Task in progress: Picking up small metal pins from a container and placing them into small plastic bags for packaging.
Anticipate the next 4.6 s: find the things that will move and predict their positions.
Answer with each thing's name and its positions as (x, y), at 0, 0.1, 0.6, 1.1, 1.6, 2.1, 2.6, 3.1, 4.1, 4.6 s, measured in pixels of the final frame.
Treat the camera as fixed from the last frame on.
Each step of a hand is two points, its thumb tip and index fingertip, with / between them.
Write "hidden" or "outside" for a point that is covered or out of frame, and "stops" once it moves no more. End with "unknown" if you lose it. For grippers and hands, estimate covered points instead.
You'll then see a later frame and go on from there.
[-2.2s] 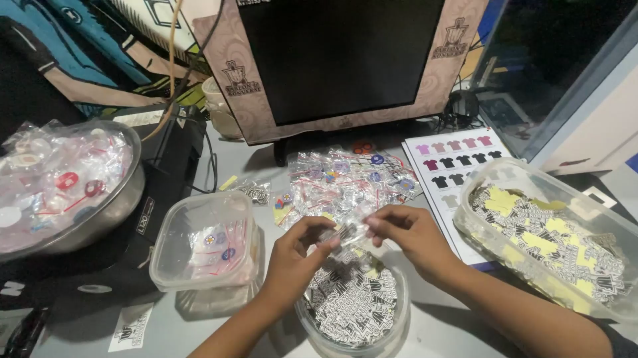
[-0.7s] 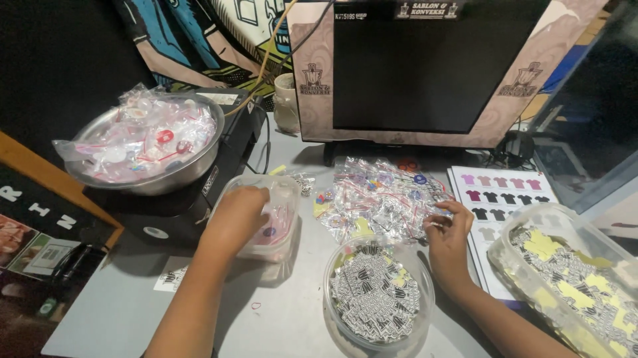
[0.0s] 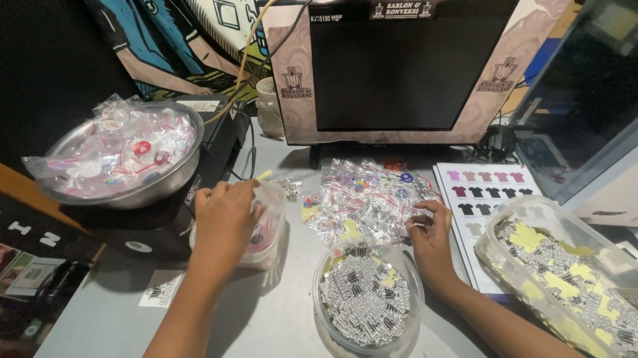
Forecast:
small zip bag with purple flower pin: hidden hidden (333, 219) (358, 264) (358, 269) (360, 271) (352, 258) (352, 255) (360, 260) (365, 260)
left hand: (258, 209)/(256, 185) (257, 201)/(259, 182) (325, 230)/(323, 221) (375, 284)/(365, 246) (372, 285)/(367, 250) (369, 282)/(367, 252) (368, 274)/(360, 242) (367, 270)/(360, 241) (369, 276)/(367, 245) (368, 277)/(366, 245)
right hand: (408, 228)/(413, 209) (405, 227)/(411, 209) (399, 234)/(393, 227) (374, 263)/(383, 272) (371, 271)/(381, 265) (369, 280)/(364, 275) (379, 258)/(376, 250) (369, 272)/(371, 269) (379, 260)/(380, 260) (377, 262)/(379, 268)

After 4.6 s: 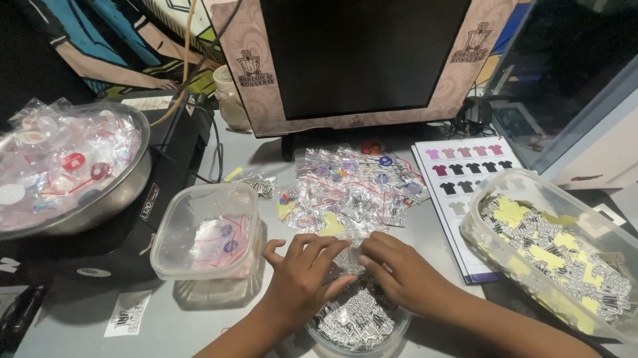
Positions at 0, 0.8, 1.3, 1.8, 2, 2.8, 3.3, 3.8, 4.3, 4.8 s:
small zip bag with purple flower pin: (348, 259) (357, 275) (351, 267) (327, 251) (326, 251) (325, 250) (336, 254) (353, 263) (359, 273) (363, 273)
left hand: (354, 276)/(347, 243) (366, 289)/(357, 257) (363, 283)/(352, 250) (345, 265)/(335, 233) (346, 261)/(338, 235) (343, 262)/(337, 236) (348, 270)/(341, 239) (357, 279)/(353, 250) (368, 291)/(366, 251) (373, 297)/(366, 254)
right hand: (361, 259)/(364, 264) (362, 269)/(367, 269) (359, 261)/(356, 267) (365, 268)/(370, 268) (360, 351)/(362, 346) (381, 234)/(376, 238) (371, 251)/(367, 247) (363, 265)/(366, 266) (370, 263)/(362, 263) (362, 272)/(361, 272)

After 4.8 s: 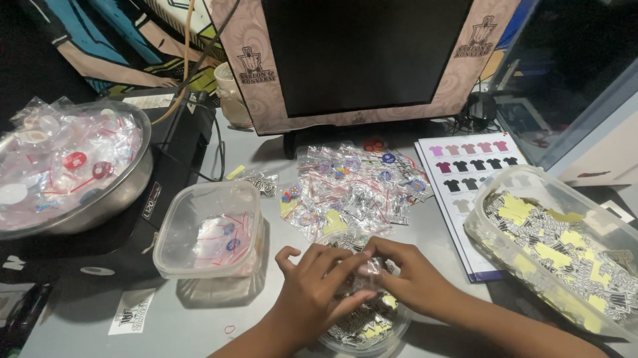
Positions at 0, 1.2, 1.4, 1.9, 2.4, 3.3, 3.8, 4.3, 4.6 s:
small zip bag with purple flower pin: (365, 272) (351, 265) (353, 260) (353, 261) (353, 260) (352, 253) (353, 253) (357, 265) (357, 262)
left hand: (375, 297)/(367, 254) (360, 283)/(352, 244) (340, 260)/(344, 242) (337, 259)/(338, 245) (339, 262)/(339, 243) (330, 254)/(335, 240) (341, 257)/(340, 251) (347, 263)/(346, 253) (349, 266)/(351, 250)
right hand: (363, 271)/(363, 271) (365, 263)/(365, 264) (365, 260)/(370, 261) (364, 261)/(374, 264) (364, 265)/(375, 268) (377, 241)/(362, 241) (371, 247)/(358, 246) (367, 259)/(366, 258) (365, 258)/(374, 259)

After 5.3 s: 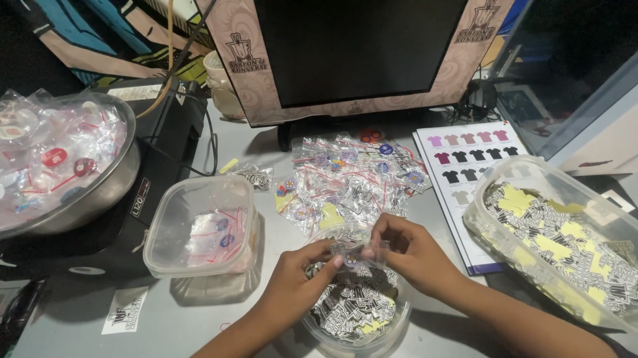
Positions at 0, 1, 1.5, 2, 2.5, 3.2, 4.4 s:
small zip bag with purple flower pin: (357, 257) (330, 233) (332, 244) (335, 233) (337, 238) (343, 245) (351, 253)
black-and-white logo sticker: hidden hidden (364, 260) (380, 240) (375, 239) (374, 245) (361, 256)
left hand: (342, 258)/(350, 245) (316, 233)/(322, 214) (325, 240)/(326, 234) (330, 241)/(328, 211) (332, 245)/(332, 221) (335, 253)/(337, 230) (343, 259)/(344, 241)
right hand: (362, 254)/(373, 251) (353, 302)/(351, 278) (368, 254)/(374, 257) (370, 240)/(371, 222) (364, 248)/(373, 245) (365, 254)/(366, 245) (359, 259)/(386, 258)

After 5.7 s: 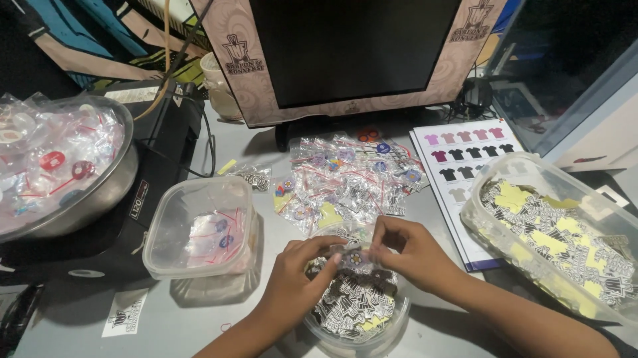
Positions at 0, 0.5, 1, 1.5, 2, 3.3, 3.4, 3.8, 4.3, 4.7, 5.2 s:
small zip bag with purple flower pin: (356, 256) (347, 243) (356, 246) (369, 249) (357, 246) (372, 199) (374, 193) (366, 197) hidden hidden hidden
left hand: (340, 259)/(345, 242) (330, 248)/(333, 234) (338, 264)/(340, 246) (349, 271)/(348, 253) (338, 258)/(340, 243) (364, 188)/(367, 176) (352, 180)/(355, 169) (300, 169)/(311, 129) (233, 231)/(218, 207) (208, 217)/(213, 207) (220, 206)/(243, 187)
right hand: (360, 255)/(377, 254) (379, 217)/(364, 225) (383, 237)/(371, 234) (376, 237)/(371, 234) (371, 234)/(366, 213) (388, 210)/(384, 193) (390, 203)/(386, 190) (389, 209)/(387, 188) (387, 211)/(383, 203) (386, 212)/(381, 206) (370, 237)/(361, 234)

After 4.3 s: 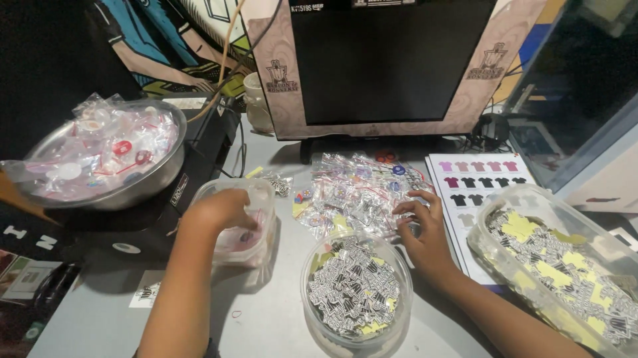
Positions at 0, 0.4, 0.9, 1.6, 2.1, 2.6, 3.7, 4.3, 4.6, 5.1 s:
small clear zip bag with red seal: hidden hidden (265, 188) (363, 250) (358, 248) (358, 247) (338, 236) (343, 235) (348, 241) (356, 243)
left hand: (255, 228)/(245, 205) (236, 211)/(240, 203) (251, 198)/(271, 185) (356, 246)/(357, 239) (369, 261)/(360, 227) (367, 259)/(361, 235) (356, 247)/(349, 222) (356, 245)/(349, 221) (361, 257)/(357, 229) (361, 259)/(361, 231)
right hand: (395, 224)/(392, 217) (394, 225)/(391, 219) (377, 247)/(369, 243) (373, 250)/(370, 248) (371, 251)/(374, 258) (373, 260)/(362, 250) (360, 270)/(366, 265) (373, 236)/(371, 241) (378, 234)/(377, 228) (370, 243)/(372, 224)

